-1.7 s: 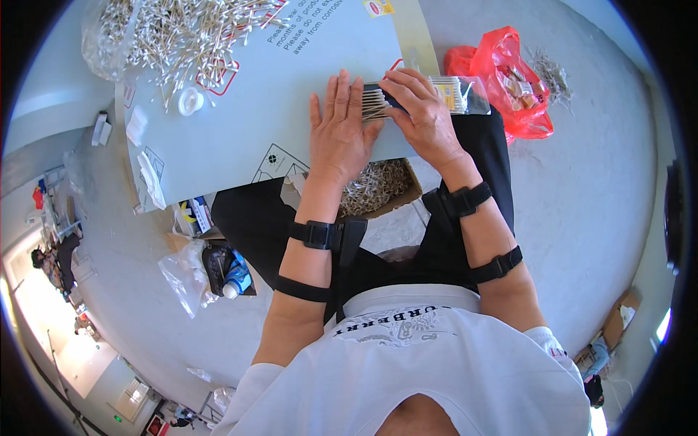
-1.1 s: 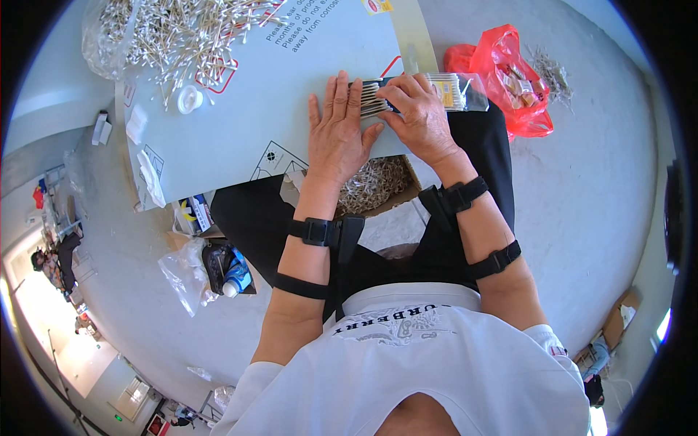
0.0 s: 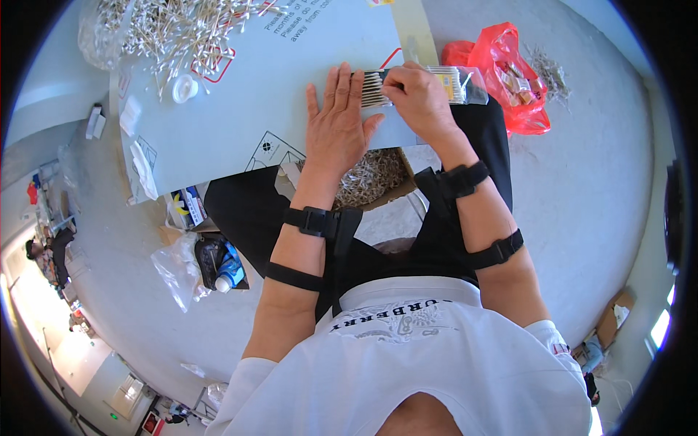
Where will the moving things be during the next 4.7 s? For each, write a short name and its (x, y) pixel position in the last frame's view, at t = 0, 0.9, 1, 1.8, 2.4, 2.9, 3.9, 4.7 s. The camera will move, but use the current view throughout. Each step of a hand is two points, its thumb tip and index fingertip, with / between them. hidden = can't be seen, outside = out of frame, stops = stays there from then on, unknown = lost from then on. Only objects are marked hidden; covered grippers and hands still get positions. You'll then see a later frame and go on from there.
row of cotton swabs: (371, 89) (366, 92) (366, 92) (381, 88) (388, 89) (402, 85) stops
clear swab packet with yellow label: (454, 85) (454, 85) (454, 85) (454, 85) (449, 85) (445, 86) (436, 85) (437, 86)
left hand: (379, 116)/(358, 72) (340, 78)/(317, 52) (334, 73)/(314, 50) (375, 83)/(352, 50) (390, 119)/(374, 72) (406, 116)/(394, 69) (393, 69)/(378, 48) (389, 66)/(376, 48)
right hand: (391, 90)/(391, 90) (394, 75)/(393, 57) (392, 72)/(391, 54) (404, 81)/(401, 55) (413, 97)/(412, 65) (429, 90)/(429, 61) (444, 68)/(436, 69) (446, 66)/(442, 83)

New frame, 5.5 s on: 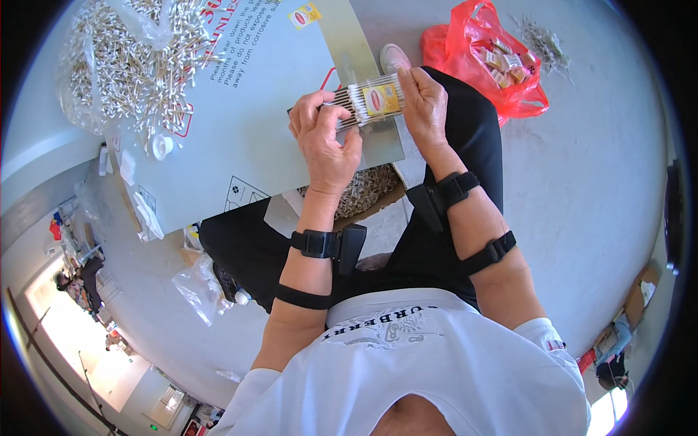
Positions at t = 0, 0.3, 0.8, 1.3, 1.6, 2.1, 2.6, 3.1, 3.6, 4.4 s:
left hand: (349, 127)/(345, 115) (351, 129)/(350, 125) (356, 126)/(353, 125) (341, 95)/(320, 69) (353, 88)/(341, 59) (349, 90)/(332, 60) (358, 95)/(333, 68) (373, 97)/(347, 66) (382, 100)/(345, 68) (366, 101)/(336, 72)
right hand: (400, 69)/(406, 87) (399, 69)/(405, 86) (400, 69)/(406, 86) (400, 70)/(405, 87) (400, 70)/(405, 88) (414, 63)/(400, 83) (414, 68)/(400, 90) (412, 68)/(403, 93) stops

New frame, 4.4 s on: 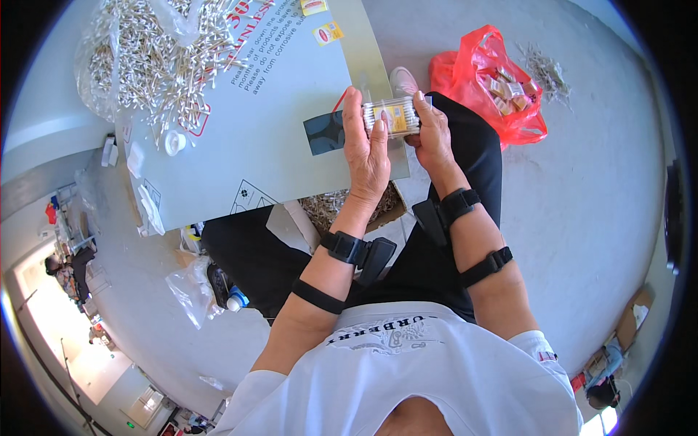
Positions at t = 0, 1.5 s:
left hand: (380, 120)/(355, 90) (268, 84)/(265, 79)
right hand: (419, 90)/(405, 113) (316, 107)/(318, 98)

